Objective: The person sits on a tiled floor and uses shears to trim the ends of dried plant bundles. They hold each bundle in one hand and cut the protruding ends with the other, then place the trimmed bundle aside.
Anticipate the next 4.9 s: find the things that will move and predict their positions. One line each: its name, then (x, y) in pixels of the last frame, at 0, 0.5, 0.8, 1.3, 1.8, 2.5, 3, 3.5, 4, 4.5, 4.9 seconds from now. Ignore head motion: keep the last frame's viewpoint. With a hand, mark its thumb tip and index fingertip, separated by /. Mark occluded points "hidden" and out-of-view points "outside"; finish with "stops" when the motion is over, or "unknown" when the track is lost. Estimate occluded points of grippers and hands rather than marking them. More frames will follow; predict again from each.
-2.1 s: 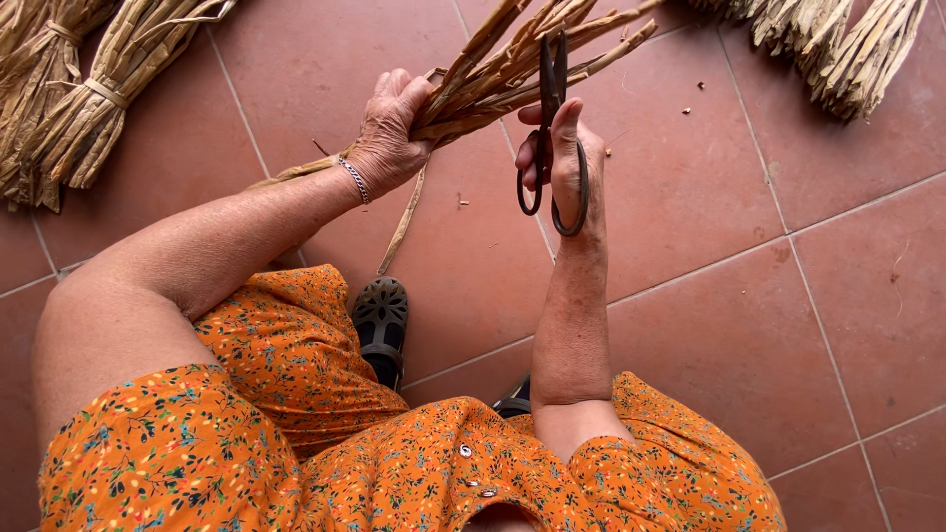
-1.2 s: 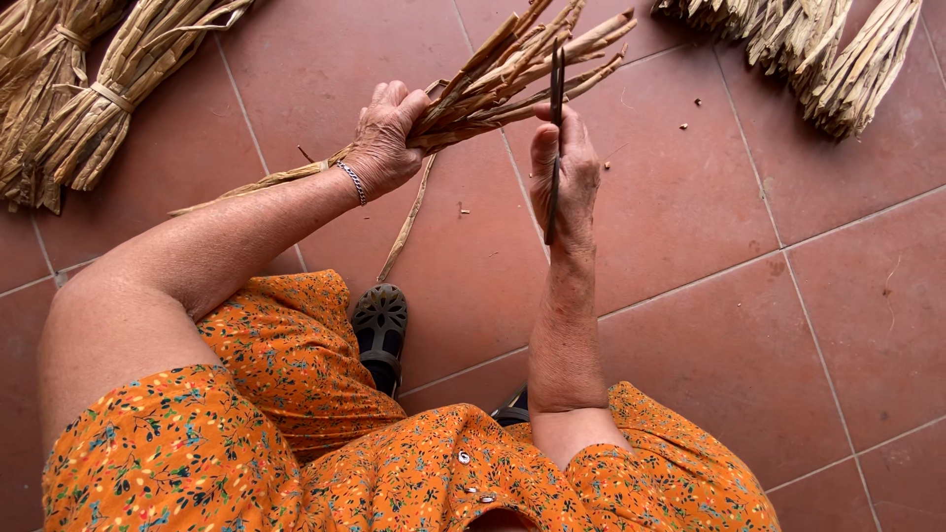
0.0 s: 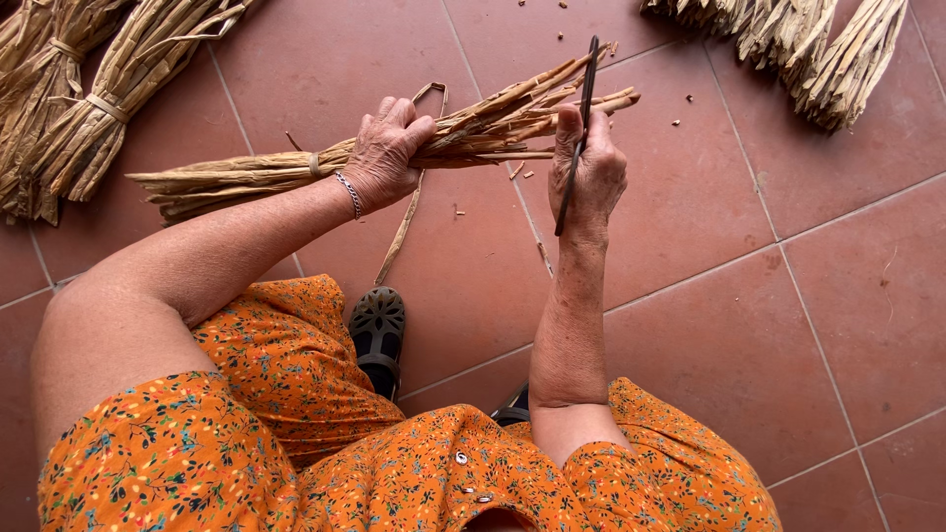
black metal shears: (578, 133) (633, 139) (621, 118) (546, 135) (546, 132) (536, 125) (537, 130) (617, 112) (524, 136) (498, 147) (501, 148)
tied bundle of dried brown stalks: (399, 149) (434, 132) (464, 101) (464, 121) (479, 119) (468, 116) (450, 115) (401, 101) (385, 126) (396, 131) (396, 126)
left hand: (427, 156)/(430, 139) (459, 144)/(443, 126) (451, 101)/(445, 74) (459, 108)/(461, 86) (494, 173)/(473, 104) (476, 140)/(477, 105) (452, 113)/(456, 84) (415, 106)/(409, 59) (397, 115)/(402, 97) (408, 124)/(414, 109) (411, 121)/(415, 105)
right hand: (571, 111)/(566, 118) (666, 112)/(618, 114) (637, 90)/(609, 90) (516, 105)/(522, 95) (514, 92)/(520, 87) (501, 106)/(511, 96) (504, 109)/(510, 104) (647, 86)/(602, 73) (543, 109)/(498, 114) (494, 117)/(476, 135) (481, 124)/(491, 151)

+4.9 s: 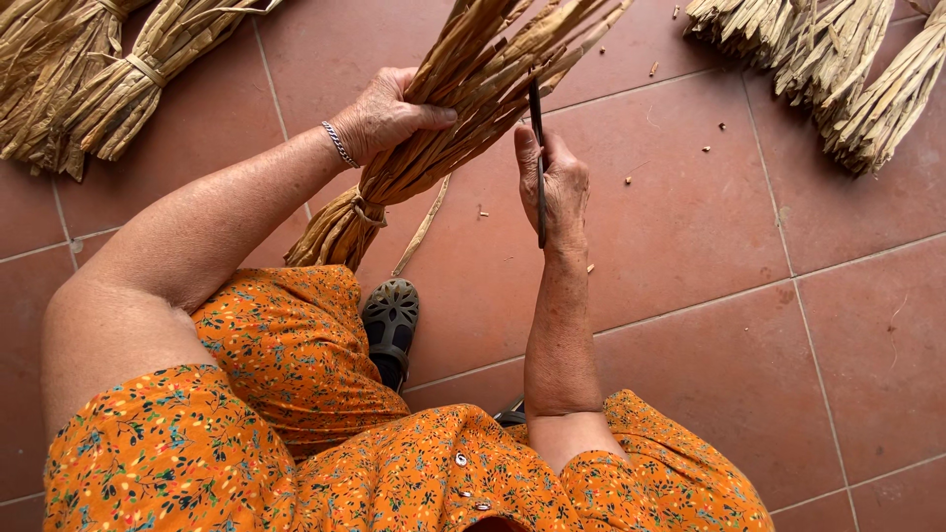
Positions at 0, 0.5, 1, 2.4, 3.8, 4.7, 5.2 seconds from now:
black metal shears: (538, 155) (542, 156) (538, 153) (539, 155) (517, 163) (537, 155) (530, 155)
tied bundle of dried brown stalks: (436, 121) (431, 120) (432, 122) (437, 124) (444, 134) (451, 130) (452, 131)
left hand: (452, 118)/(457, 102) (452, 98)/(454, 85) (454, 106)/(456, 91) (454, 121)/(456, 107) (460, 117)/(467, 105) (463, 106)/(467, 100) (467, 114)/(466, 100)
right hand: (523, 129)/(525, 156) (546, 134)/(519, 147) (535, 135)/(518, 134) (536, 144)/(522, 147) (512, 138)/(499, 165) (551, 136)/(511, 150) (548, 129)/(504, 156)

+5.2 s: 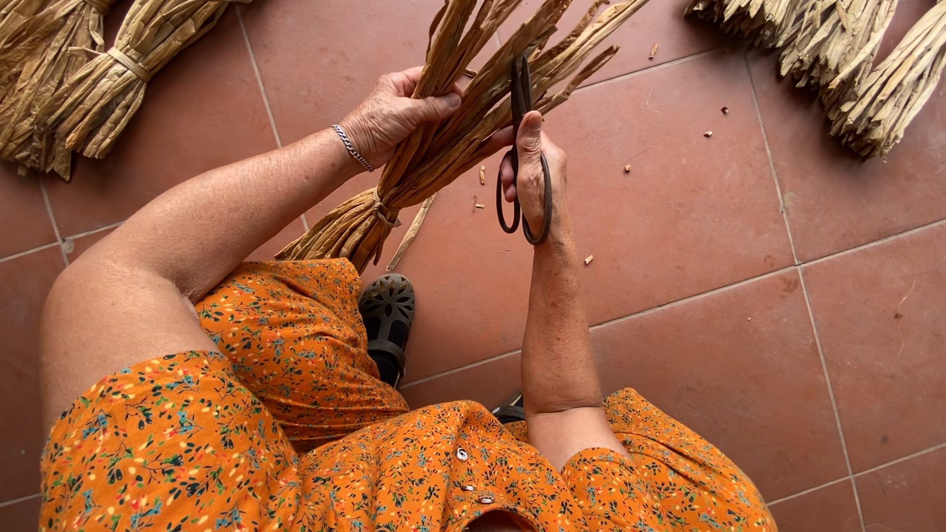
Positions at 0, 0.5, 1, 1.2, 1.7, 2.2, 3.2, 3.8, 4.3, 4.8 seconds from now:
black metal shears: (523, 145) (596, 140) (593, 141) (602, 139) (606, 135) (583, 156) (689, 94) (725, 155) (719, 165) (770, 159)
tied bundle of dried brown stalks: (443, 121) (448, 127) (453, 147) (447, 159) (452, 154) (441, 145) (517, 75) (546, 90) (558, 95) (572, 88)
left hand: (458, 102)/(457, 89) (465, 121)/(470, 109) (469, 141)/(477, 125) (472, 148)/(482, 131) (476, 142)/(481, 128) (472, 123)/(473, 122) (586, 33)/(582, 33) (607, 60)/(613, 51) (619, 76)/(620, 69) (621, 74)/(624, 63)
right hand: (541, 117)/(497, 146) (638, 119)/(572, 118) (599, 116)/(572, 120) (603, 115)/(585, 125) (623, 109)/(580, 122) (586, 118)/(563, 153) (695, 45)/(646, 59) (765, 108)/(703, 126) (698, 140)/(704, 126) (814, 143)/(751, 122)

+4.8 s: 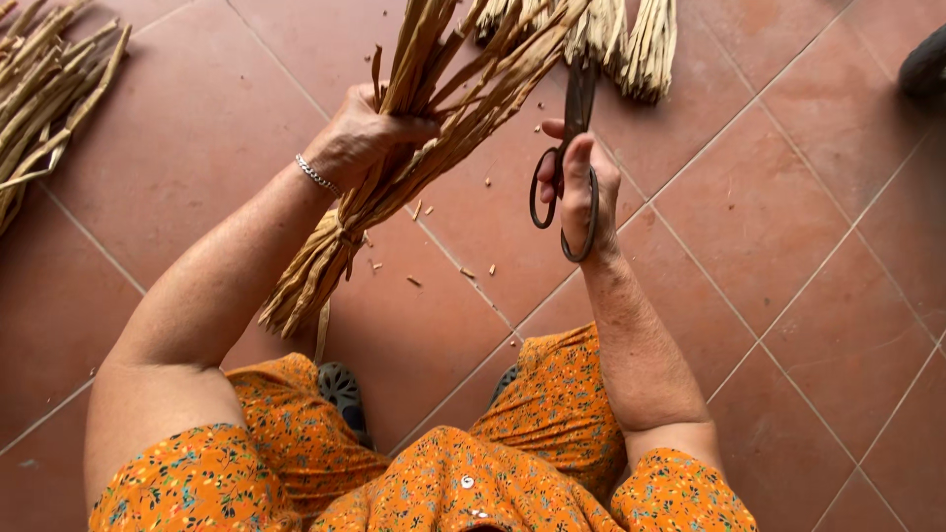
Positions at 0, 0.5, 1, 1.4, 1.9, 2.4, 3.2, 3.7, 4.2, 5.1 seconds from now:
black metal shears: (572, 155) (503, 190) (526, 169) (522, 171) (513, 174) (557, 156) (566, 144) (573, 145) (514, 181) (481, 180)
tied bundle of dried brown stalks: (402, 151) (402, 164) (405, 165) (409, 169) (416, 168) (423, 171) (426, 170) (435, 177) (418, 161) (426, 169)
left hand: (436, 127)/(434, 116) (444, 122)/(443, 120) (448, 134)/(447, 128) (452, 142)/(451, 140) (454, 140)/(447, 138) (461, 154)/(456, 147) (458, 158)/(451, 116) (464, 165)/(464, 138) (448, 138)/(442, 113) (450, 149)/(438, 118)
right hand: (590, 140)/(549, 129) (500, 173)/(482, 172) (532, 147)/(500, 150) (519, 152)/(497, 145) (529, 152)/(485, 159) (550, 136)/(531, 122) (570, 126)/(542, 134) (572, 128)/(553, 135) (501, 172)/(497, 154) (448, 175)/(487, 146)

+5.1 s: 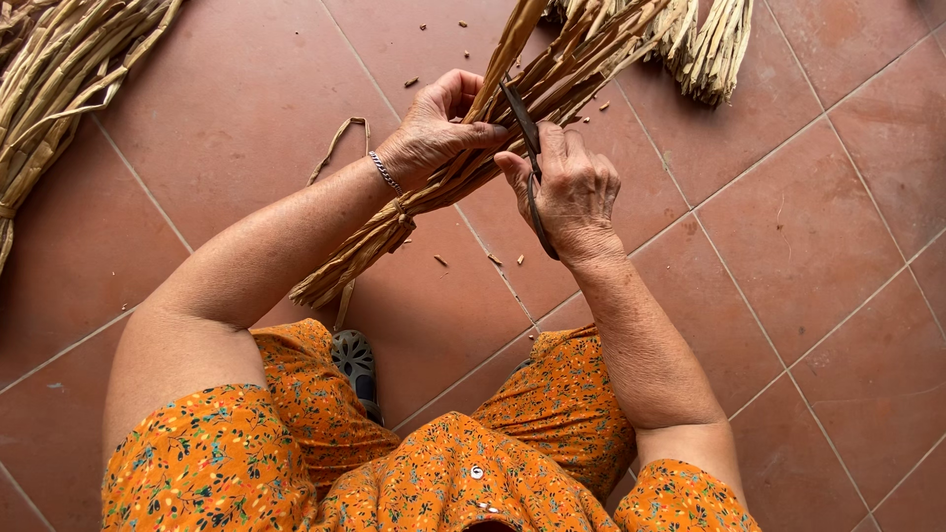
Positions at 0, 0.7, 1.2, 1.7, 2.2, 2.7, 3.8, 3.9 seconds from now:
black metal shears: (529, 166) (602, 134) (565, 141) (551, 141) (592, 117) (607, 125) (618, 118) (620, 119)
tied bundle of dried brown stalks: (473, 148) (449, 130) (435, 126) (425, 131) (403, 136) (409, 144) stops
left hand: (501, 130)/(493, 96) (444, 62)/(453, 65) (426, 61)/(431, 58) (441, 159)/(439, 104) (425, 131)/(432, 107) (432, 149)/(436, 123) (424, 149)/(431, 135) (424, 152)/(431, 136)
right hand: (496, 156)/(540, 131) (613, 116)/(585, 107) (542, 115)/(536, 111) (523, 111)/(521, 109) (597, 109)/(573, 82) (597, 117)/(590, 79) (612, 101)/(605, 75) (612, 99)/(609, 73)

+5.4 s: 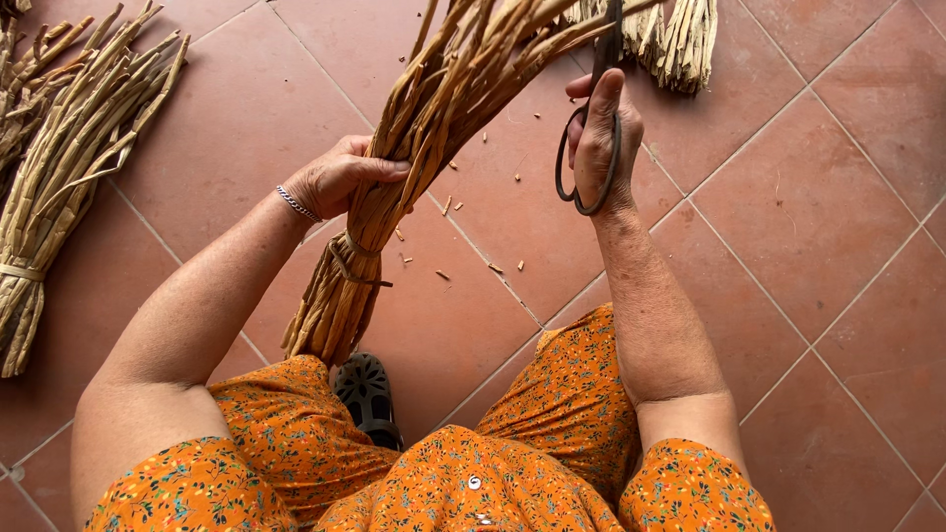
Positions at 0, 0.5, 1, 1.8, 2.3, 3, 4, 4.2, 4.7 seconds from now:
black metal shears: (599, 111) (545, 156) (541, 179) (613, 166) (622, 182) (588, 195) (617, 200) (638, 193) (629, 201)
tied bundle of dried brown stalks: (396, 170) (374, 128) (481, 164) (483, 64) hidden hidden hidden hidden hidden
single bent dried stalk: (355, 328) (355, 328) (355, 328) (355, 328) (363, 224) (438, 189) (611, 191) (610, 182) (583, 207)
left hand: (404, 168)/(411, 167) (358, 51)/(363, 51) (458, 125)/(442, 82) (485, 71)/(481, 47) (383, 187)/(356, 182) (424, 172)/(417, 167) (581, 154)/(582, 151) (577, 157)/(577, 158) (579, 174)/(576, 176)
right hand: (614, 84)/(575, 95) (508, 157)/(526, 145) (501, 196)/(514, 170) (583, 159)/(593, 156) (596, 170)/(597, 168) (558, 199)/(557, 184) (584, 214)/(593, 190) (622, 188)/(603, 171) (632, 187)/(600, 194)

